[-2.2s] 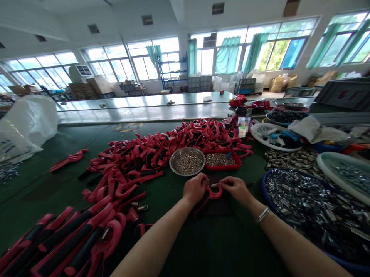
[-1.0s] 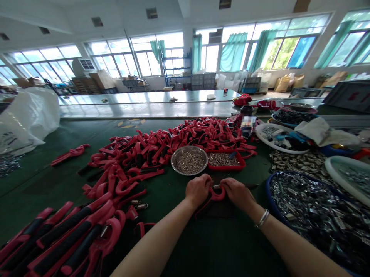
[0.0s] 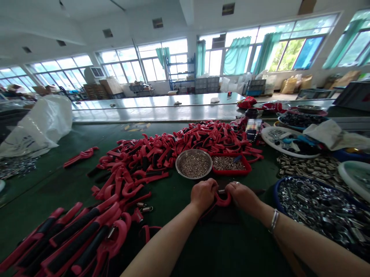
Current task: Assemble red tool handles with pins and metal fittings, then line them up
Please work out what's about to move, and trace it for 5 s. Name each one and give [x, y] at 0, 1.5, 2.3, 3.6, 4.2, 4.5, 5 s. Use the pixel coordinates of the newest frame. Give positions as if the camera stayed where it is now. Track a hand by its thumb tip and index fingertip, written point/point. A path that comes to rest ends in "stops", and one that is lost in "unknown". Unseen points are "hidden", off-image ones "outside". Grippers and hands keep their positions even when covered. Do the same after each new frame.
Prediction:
assembled red and black hand gripper: [221, 200] [212, 199] [212, 200] [211, 199] [218, 201] stops
left hand: [217, 186]/[216, 186] [211, 185]/[210, 186] [210, 189]/[210, 188] [204, 189]/[206, 190] [217, 192]/[217, 193] [216, 191]/[217, 193] [218, 194]/[219, 195]
right hand: [232, 191]/[226, 193] [219, 195]/[218, 197] [218, 195]/[217, 197] [222, 196]/[215, 194] [229, 209]/[216, 196] [229, 210]/[217, 196] [231, 212]/[218, 197]

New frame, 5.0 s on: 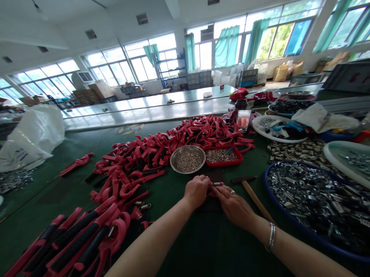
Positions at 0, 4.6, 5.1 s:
assembled red and black hand gripper: [212, 192] [20, 231] [44, 232]
left hand: [210, 185]/[212, 185] [36, 221]/[15, 235] [83, 196]/[77, 199]

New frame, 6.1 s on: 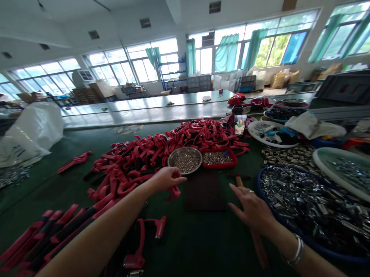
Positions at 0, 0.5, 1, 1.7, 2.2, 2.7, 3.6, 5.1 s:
short red handle with black grip: [174, 192] [167, 186] [162, 181] stops
red handle with adjusting knob: [159, 225] [159, 225] [176, 199] [176, 223] [175, 229] [173, 237] [179, 205] [200, 236]
metal spring: hidden hidden hidden hidden hidden [133, 201] [189, 210] [202, 220]
left hand: [187, 180]/[180, 181] [165, 202]/[165, 192] [175, 205]/[174, 202] [176, 228]/[179, 224] [174, 235]/[174, 231] [172, 243]/[173, 239] [185, 204]/[183, 206] [196, 213]/[207, 241]
right hand: [231, 205]/[229, 188] [197, 213]/[192, 200] [193, 215]/[191, 199] [176, 201]/[169, 200] [159, 193]/[157, 193] [132, 203]/[133, 202] [186, 212]/[186, 209] [201, 214]/[202, 210]

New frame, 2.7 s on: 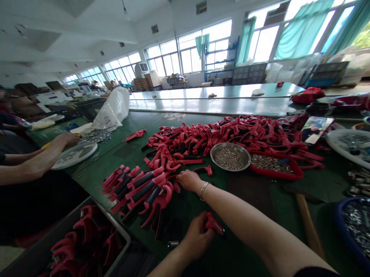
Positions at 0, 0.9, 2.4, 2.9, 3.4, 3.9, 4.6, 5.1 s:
red handle with adjusting knob: [213, 225] [222, 198] [248, 238] [247, 220] [244, 219] [250, 218] [270, 219] [269, 226]
metal spring: [178, 178] [236, 207] [259, 224] [261, 211] [259, 204] [261, 201] [273, 203] [286, 205]
long red hooked handle: hidden hidden hidden hidden hidden [186, 150] [261, 210] [257, 196]
left hand: [214, 230]/[215, 226] [234, 200]/[228, 200] [248, 214]/[260, 247] [256, 216]/[255, 222] [237, 207]/[231, 199] [194, 150]/[191, 147] [254, 204]/[255, 191] [264, 190]/[267, 190]
right hand: [178, 180]/[178, 179] [235, 208]/[231, 204] [261, 218]/[257, 213] [268, 219]/[268, 208] [252, 202]/[248, 204] [254, 201]/[254, 206] [269, 198]/[261, 199] [277, 202]/[280, 210]

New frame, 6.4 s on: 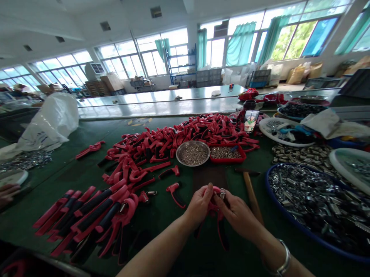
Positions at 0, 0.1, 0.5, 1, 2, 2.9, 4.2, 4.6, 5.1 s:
red handle with adjusting knob: [220, 217] [220, 217] [220, 229] [218, 197] [214, 189] stops
metal spring: [223, 195] [223, 196] [222, 209] [221, 199] [221, 184] stops
long red hooked handle: [213, 192] [213, 192] [218, 203] [217, 179] [217, 176] stops
left hand: [212, 184]/[219, 192] [212, 185]/[218, 195] [217, 191]/[219, 205] [229, 193]/[216, 175] [222, 199]/[217, 172] [222, 146]/[223, 148] [213, 179]/[212, 180] [214, 178]/[214, 179] [220, 205]/[215, 172]
right hand: [216, 197]/[215, 200] [216, 197]/[215, 202] [217, 210]/[214, 209] [217, 182]/[216, 184] [223, 151]/[222, 151] [225, 144]/[227, 145] [227, 178]/[227, 180] [225, 179]/[224, 180] [238, 193]/[230, 181]

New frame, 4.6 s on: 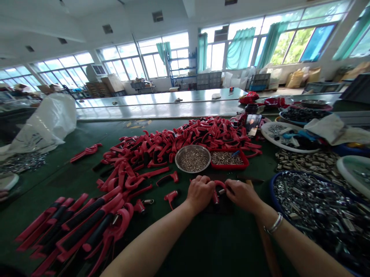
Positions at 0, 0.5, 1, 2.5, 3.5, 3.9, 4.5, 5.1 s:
wooden-handled hammer: [262, 227] [262, 227] [256, 219] [260, 215] stops
red handle with adjusting knob: [215, 198] [214, 197] [215, 196] [212, 199] [207, 184] stops
metal spring: [221, 192] [222, 192] [223, 192] [221, 194] [217, 185] stops
long red hooked handle: [217, 183] [218, 184] [219, 184] [214, 186] [215, 195] stops
blue-handled awl: [236, 154] [236, 154] [236, 154] [236, 154] [239, 147] [241, 144] [235, 156] [231, 178]
left hand: [215, 188]/[215, 187] [222, 218]/[216, 181] [221, 215]/[216, 182] [219, 212]/[216, 189] [210, 182]/[205, 174] stops
right hand: [227, 188]/[226, 189] [241, 204]/[232, 190] [260, 232]/[253, 204] [237, 203]/[227, 192] [232, 153]/[237, 152] [235, 146]/[241, 143] [229, 159]/[231, 156] [223, 179]/[226, 176]

